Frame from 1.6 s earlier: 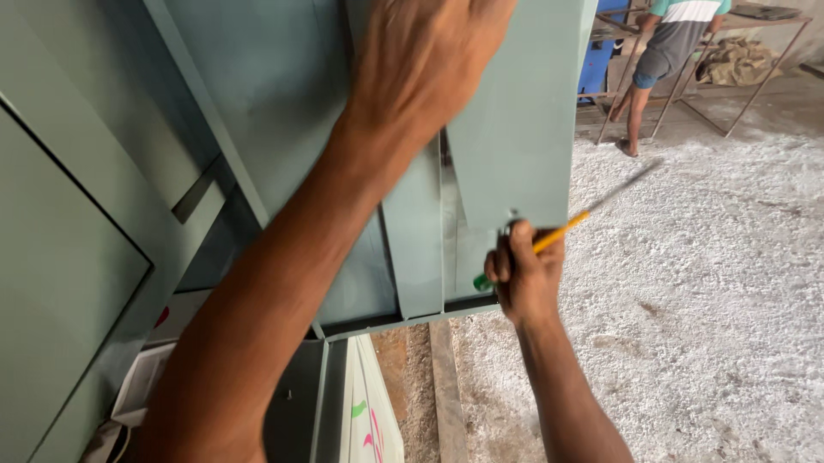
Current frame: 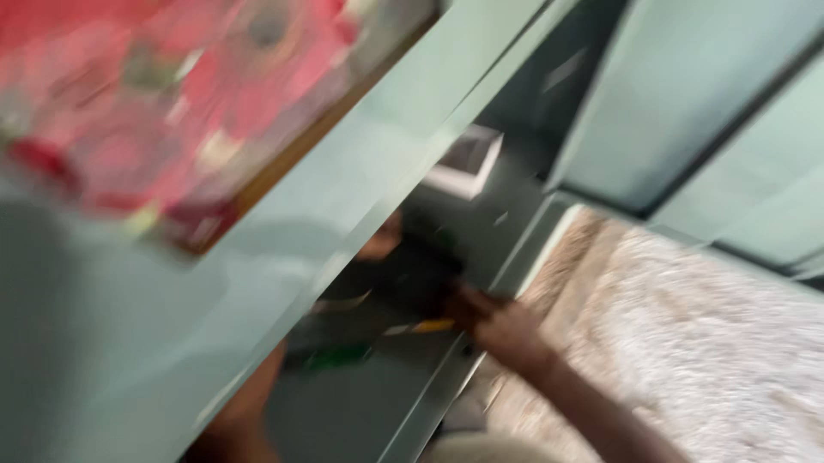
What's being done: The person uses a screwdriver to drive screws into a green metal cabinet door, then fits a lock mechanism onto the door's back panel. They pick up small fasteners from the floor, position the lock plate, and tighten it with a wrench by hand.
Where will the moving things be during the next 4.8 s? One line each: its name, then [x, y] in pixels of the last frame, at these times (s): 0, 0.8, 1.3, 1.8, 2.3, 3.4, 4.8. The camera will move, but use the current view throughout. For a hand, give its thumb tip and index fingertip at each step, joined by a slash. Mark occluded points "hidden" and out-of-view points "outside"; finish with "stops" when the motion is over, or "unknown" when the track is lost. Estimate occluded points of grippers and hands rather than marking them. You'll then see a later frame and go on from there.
green metal cabinet door: [708, 129] [708, 129] [708, 129] outside outside outside outside
left hand: [372, 228]/[364, 215] [423, 209]/[418, 197] [656, 254]/[679, 228] unknown
right hand: [461, 325]/[447, 307] [648, 206]/[613, 205] unknown

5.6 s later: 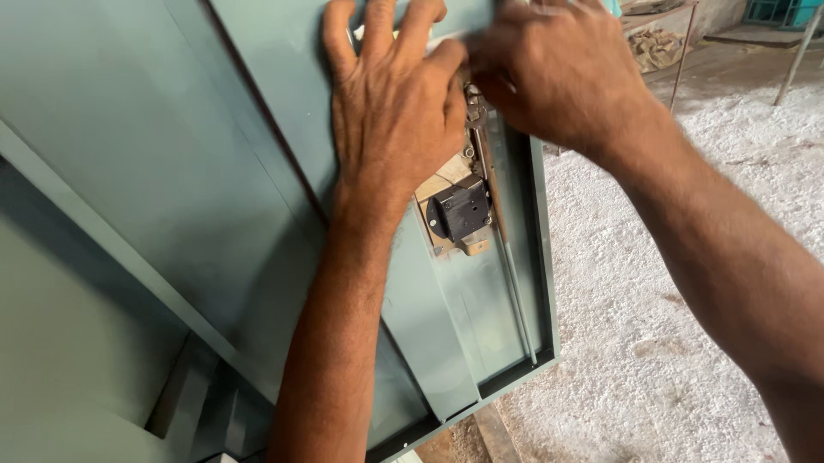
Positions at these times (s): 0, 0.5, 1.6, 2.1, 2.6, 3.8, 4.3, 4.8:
bunch of silver keys: [474, 105] [474, 102] hidden hidden [471, 140] hidden hidden hidden
green metal cabinet door: [315, 231] [330, 233] [357, 254] [368, 253] [369, 260] [366, 250] [356, 232] [344, 211]
left hand: [447, 74]/[449, 50] [444, 73]/[450, 57] [447, 57]/[435, 30] [453, 71]/[440, 59] [453, 58]/[440, 61] [446, 57]/[446, 41] unknown
right hand: [488, 71]/[492, 65] [476, 45]/[494, 60] [485, 66]/[499, 52] unknown

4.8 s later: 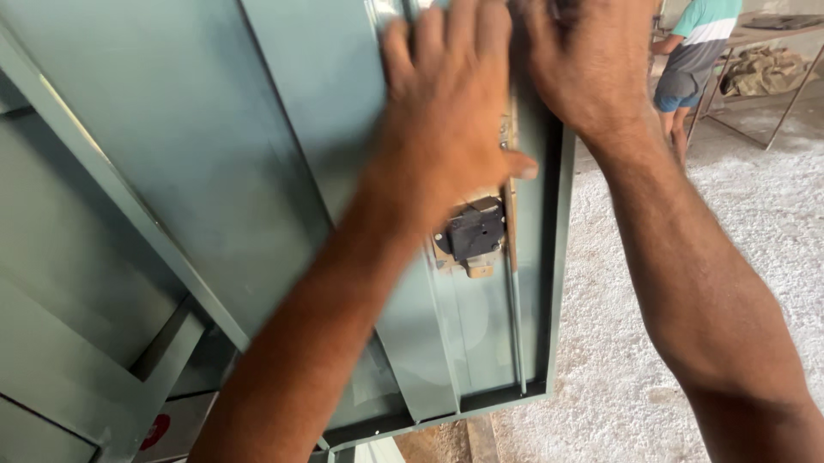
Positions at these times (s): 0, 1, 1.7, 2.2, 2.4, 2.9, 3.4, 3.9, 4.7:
bunch of silver keys: hidden [490, 75] [474, 68] [496, 75] [511, 142] [563, 370] [283, 457] outside hidden
green metal cabinet door: [335, 219] [338, 223] [328, 231] [309, 323] [302, 358] [283, 444] stops
left hand: [535, 135]/[500, 13] [446, 117]/[444, 111] [409, 52]/[397, 55] unknown
right hand: outside/[541, 7] [464, 26]/[474, 29] [471, 52]/[501, 59] [534, 4]/[541, 2] unknown

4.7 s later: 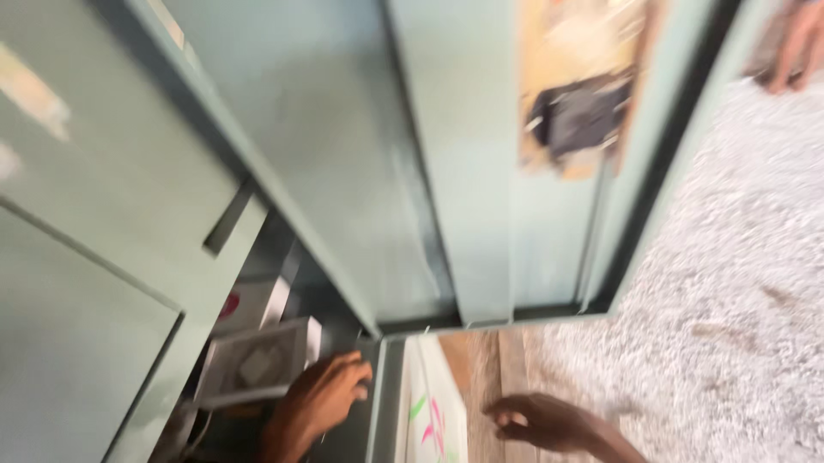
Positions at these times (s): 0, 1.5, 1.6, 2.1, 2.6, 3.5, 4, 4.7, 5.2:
left hand: [363, 390]/[364, 380] outside outside outside unknown
right hand: [497, 428]/[491, 413] outside outside outside outside outside outside outside outside

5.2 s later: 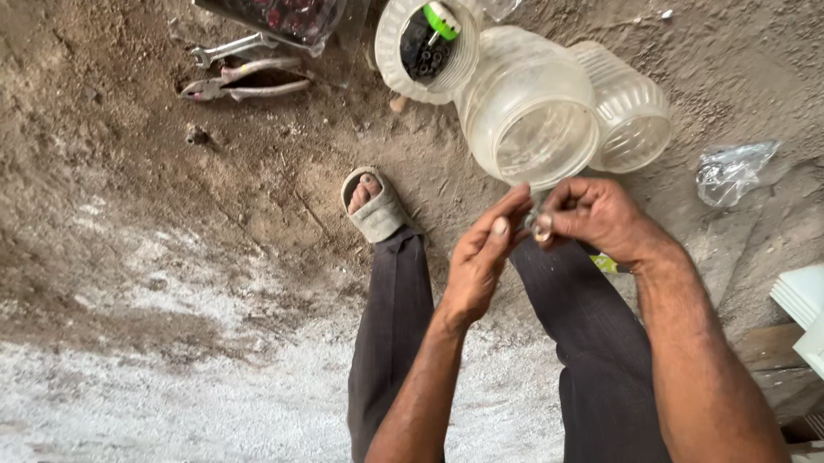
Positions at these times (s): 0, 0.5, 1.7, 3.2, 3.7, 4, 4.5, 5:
steel open-ended wrench: [234, 49] [234, 49] [234, 49] [234, 49] [234, 49] [234, 49] [234, 49] [214, 48]
small metal nuts and washers: [541, 226] [522, 221] hidden [422, 221] [399, 278] [384, 314] [394, 292] [403, 288]
ribbed clear plastic jar: [427, 45] [427, 45] [430, 52] [429, 62] [431, 38] stops
left hand: [504, 226]/[521, 200] [486, 204]/[527, 193] [438, 210]/[447, 201] [433, 228]/[427, 207] [399, 265]/[401, 249] [389, 311]/[380, 294] [397, 282]/[394, 276] [410, 289]/[406, 279]
right hand: [546, 219]/[542, 215] [549, 223]/[529, 209] [404, 42]/[416, 37] [384, 74]/[396, 62] [443, 200]/[431, 194] [317, 213]/[321, 204] [217, 55]/[194, 27] [232, 49]/[232, 37]

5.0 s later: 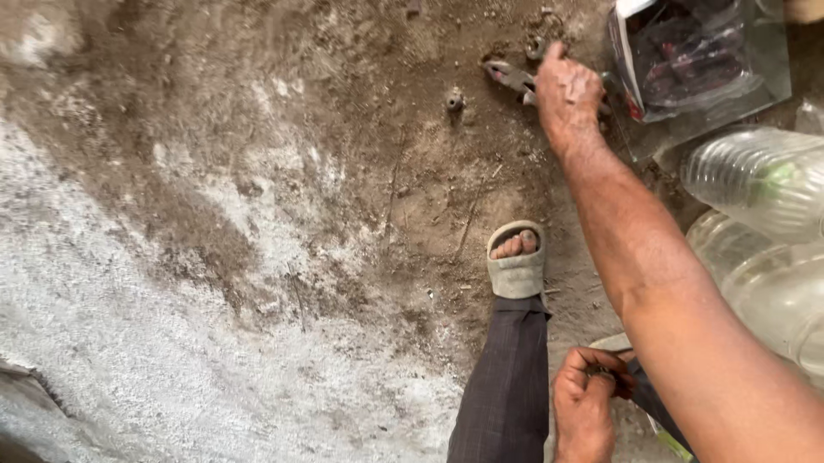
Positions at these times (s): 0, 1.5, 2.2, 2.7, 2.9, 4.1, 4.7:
steel open-ended wrench: [543, 50] outside outside outside hidden hidden hidden
small metal nuts and washers: [600, 373] outside hidden hidden hidden hidden hidden
left hand: [607, 378]/[613, 367] outside outside outside unknown
right hand: [558, 61]/[566, 54] outside outside outside unknown

